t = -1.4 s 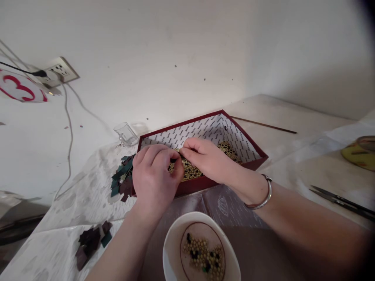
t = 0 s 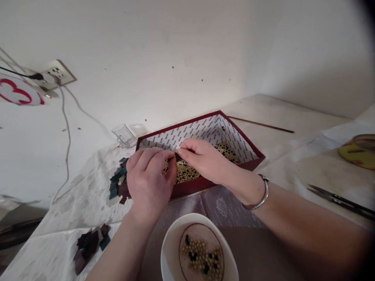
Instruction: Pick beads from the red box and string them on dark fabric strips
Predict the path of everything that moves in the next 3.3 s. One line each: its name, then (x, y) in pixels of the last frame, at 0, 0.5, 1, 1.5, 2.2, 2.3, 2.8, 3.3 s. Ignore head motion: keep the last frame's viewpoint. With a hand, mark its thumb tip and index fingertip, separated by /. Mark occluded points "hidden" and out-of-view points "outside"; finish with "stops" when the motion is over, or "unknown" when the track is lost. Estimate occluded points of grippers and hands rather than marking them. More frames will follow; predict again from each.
left hand: (171, 160)/(173, 156) (171, 160)/(174, 154) (175, 164)/(178, 158) (175, 163)/(176, 156) (173, 160)/(172, 156) (172, 159)/(171, 158) (165, 159)/(166, 158) (176, 230)/(182, 230)

